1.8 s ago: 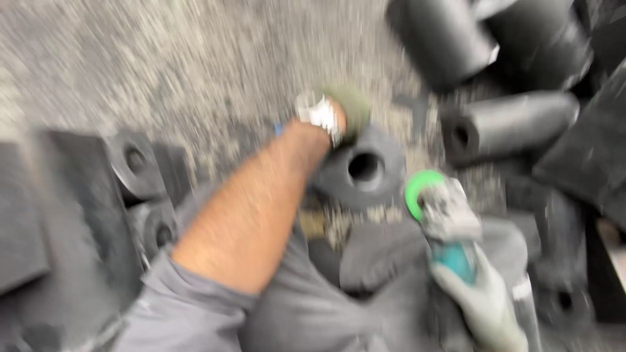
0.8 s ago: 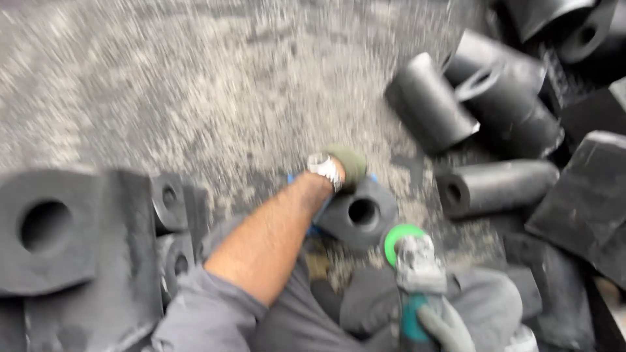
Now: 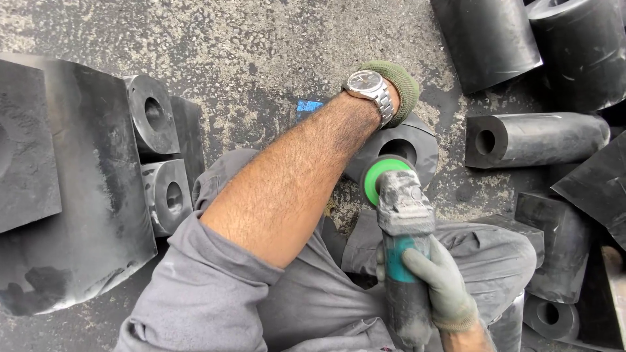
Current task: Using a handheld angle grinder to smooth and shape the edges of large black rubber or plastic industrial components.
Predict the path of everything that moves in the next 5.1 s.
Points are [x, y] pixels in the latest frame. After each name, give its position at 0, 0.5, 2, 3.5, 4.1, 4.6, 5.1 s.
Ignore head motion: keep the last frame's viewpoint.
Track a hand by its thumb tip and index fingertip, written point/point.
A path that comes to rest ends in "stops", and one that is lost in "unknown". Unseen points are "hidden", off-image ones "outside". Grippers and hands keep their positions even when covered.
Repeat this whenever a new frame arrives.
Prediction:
teal angle grinder with green disc: [406, 240] [412, 228] [409, 238] [408, 273] [425, 274] [429, 266] [418, 263]
black rubber D-shaped block with hole: [393, 154] [396, 147] [396, 152] [386, 162] [384, 165] [384, 161] [386, 159]
left hand: [395, 105]/[410, 92] [391, 108]/[404, 95] [398, 96]/[406, 85] [403, 112]/[403, 100] stops
right hand: [409, 253]/[389, 244] [420, 242]/[399, 230] [409, 251]/[394, 232] [408, 284]/[391, 271] [425, 282]/[405, 266] [429, 274]/[408, 261] [417, 275]/[397, 266]

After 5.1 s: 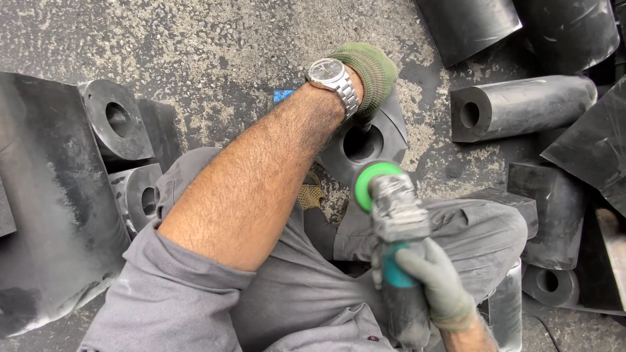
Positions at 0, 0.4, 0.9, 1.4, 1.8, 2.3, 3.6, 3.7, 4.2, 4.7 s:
teal angle grinder with green disc: [400, 243] [375, 242] [375, 245] [384, 233] [420, 245] [418, 264] [404, 242] [394, 246] [392, 239] [443, 246]
left hand: [369, 94]/[373, 81] [369, 84]/[373, 76] [368, 85]/[367, 76] [365, 86]/[370, 75] [369, 92]/[369, 83] [379, 115]/[382, 109] [319, 151]/[326, 143] [317, 154]/[325, 145] [349, 112]/[358, 101] [360, 92]/[370, 80]
right hand: [399, 256]/[381, 248] [378, 251]/[364, 243] [381, 251]/[367, 240] [382, 237]/[366, 230] [422, 254]/[400, 244] [422, 269]/[396, 257] [402, 245]/[388, 236] [394, 247]/[381, 238] [391, 246]/[379, 239] [452, 247]/[429, 232]

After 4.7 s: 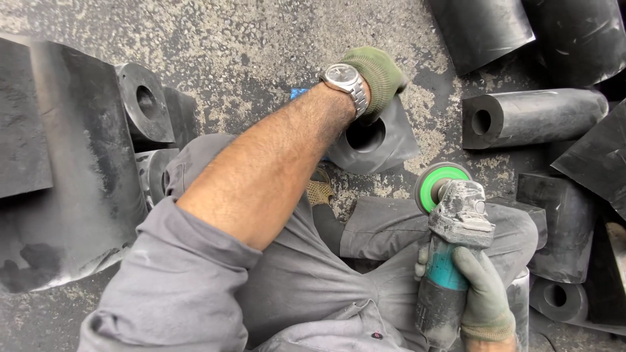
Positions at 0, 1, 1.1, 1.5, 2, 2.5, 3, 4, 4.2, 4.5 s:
teal angle grinder with green disc: [451, 247] [437, 226] [437, 228] [440, 221] [442, 222] [428, 228] [419, 231] [438, 227] [447, 221] [440, 218]
left hand: [376, 98]/[386, 88] [423, 237]/[409, 215] [423, 238]/[410, 217] [428, 235]/[415, 216] [427, 237]/[416, 217] [416, 244]/[407, 224] [409, 247]/[402, 226] [427, 239]/[414, 217] [434, 234]/[421, 214] [429, 231]/[417, 211]
right hand: [461, 248]/[437, 234] [441, 224]/[418, 228] [441, 224]/[417, 229] [442, 222]/[419, 225] [443, 224]/[422, 221] [431, 228]/[414, 225] [427, 234]/[409, 231] [442, 225]/[419, 223] [450, 224]/[426, 223] [447, 219]/[424, 218]

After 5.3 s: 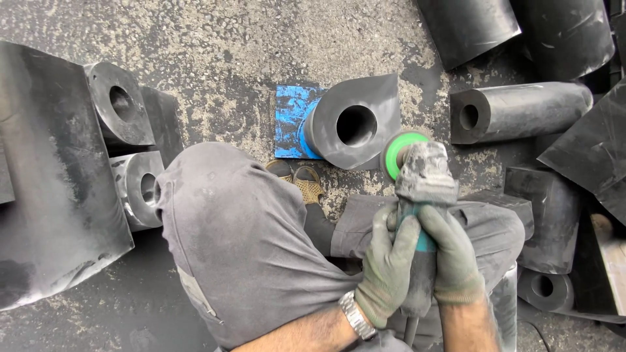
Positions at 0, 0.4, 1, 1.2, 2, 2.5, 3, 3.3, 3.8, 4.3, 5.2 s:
teal angle grinder with green disc: [422, 210] [418, 212] [406, 207] [426, 187] [409, 202] [416, 198] [417, 187] [427, 243] [424, 219] [421, 221] [420, 212]
left hand: [411, 221]/[397, 200] [404, 222]/[397, 205] [398, 223]/[392, 205] [418, 212]/[400, 191] [399, 219]/[388, 200] [406, 218]/[393, 197] [408, 204]/[397, 186] [418, 256]/[401, 228] [412, 234]/[397, 210] [405, 231]/[394, 211] [404, 225]/[394, 207]
right hand: [427, 207]/[403, 207] [418, 210]/[398, 207] [413, 208]/[396, 206] [425, 192]/[401, 198] [410, 204]/[389, 204] [419, 207]/[398, 208] [423, 190]/[400, 190] [436, 243]/[412, 234] [430, 221]/[408, 219] [419, 221]/[400, 220] [416, 214]/[397, 215]

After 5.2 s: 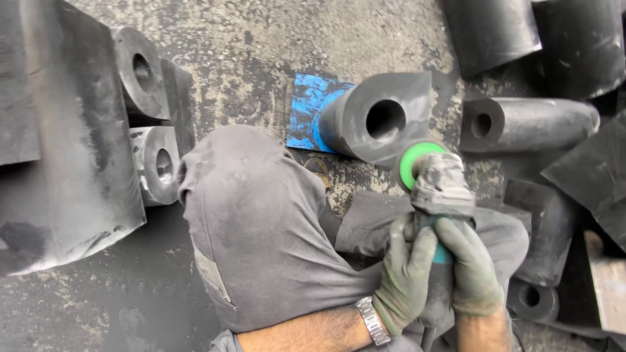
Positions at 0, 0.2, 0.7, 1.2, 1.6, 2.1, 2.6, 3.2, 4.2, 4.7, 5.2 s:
teal angle grinder with green disc: [439, 222] [417, 214] [407, 203] [419, 208] [427, 219] [412, 212] [414, 213] [447, 227] [423, 211] [415, 199] [444, 229]
left hand: [424, 233]/[412, 214] [406, 229]/[398, 211] [398, 220]/[389, 200] [404, 222]/[399, 202] [412, 230]/[403, 209] [403, 228]/[397, 206] [403, 228]/[398, 207] [434, 235]/[421, 215] [411, 226]/[402, 207] [405, 213]/[405, 202] [437, 243]/[417, 220]
right hand: [436, 224]/[415, 223] [420, 215]/[402, 211] [410, 205]/[393, 200] [419, 210]/[402, 211] [425, 221]/[407, 212] [417, 218]/[398, 212] [416, 218]/[400, 206] [449, 225]/[427, 221] [425, 216]/[407, 206] [421, 202]/[404, 192] [458, 228]/[429, 229]

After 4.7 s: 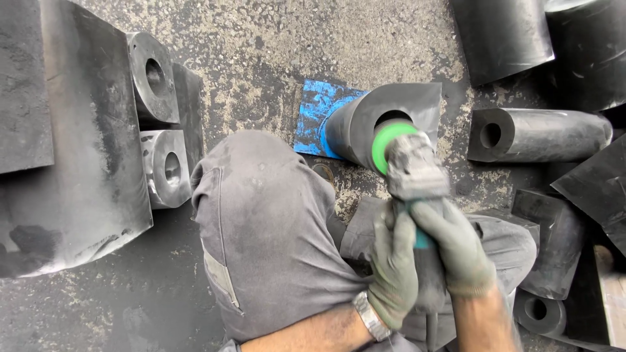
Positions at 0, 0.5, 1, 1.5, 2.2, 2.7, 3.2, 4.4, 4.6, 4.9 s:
teal angle grinder with green disc: [417, 204] [446, 235] [427, 233] [425, 234] [429, 235] [425, 233] [433, 230] [492, 279] [498, 288] [507, 295]
left hand: [405, 219]/[406, 207] [439, 251]/[418, 225] [418, 248]/[405, 223] [417, 245]/[407, 220] [417, 248]/[406, 224] [416, 248]/[408, 227] [420, 241]/[409, 221] [463, 153]/[449, 93] [453, 94]/[438, 36] [445, 213]/[440, 161]
right hand: [423, 208]/[405, 197] [460, 235]/[431, 235] [433, 231]/[413, 229] [431, 230]/[413, 223] [433, 230]/[412, 234] [434, 231]/[413, 227] [436, 229]/[414, 225] [519, 280]/[481, 253] [527, 291]/[484, 265] [540, 298]/[494, 269]

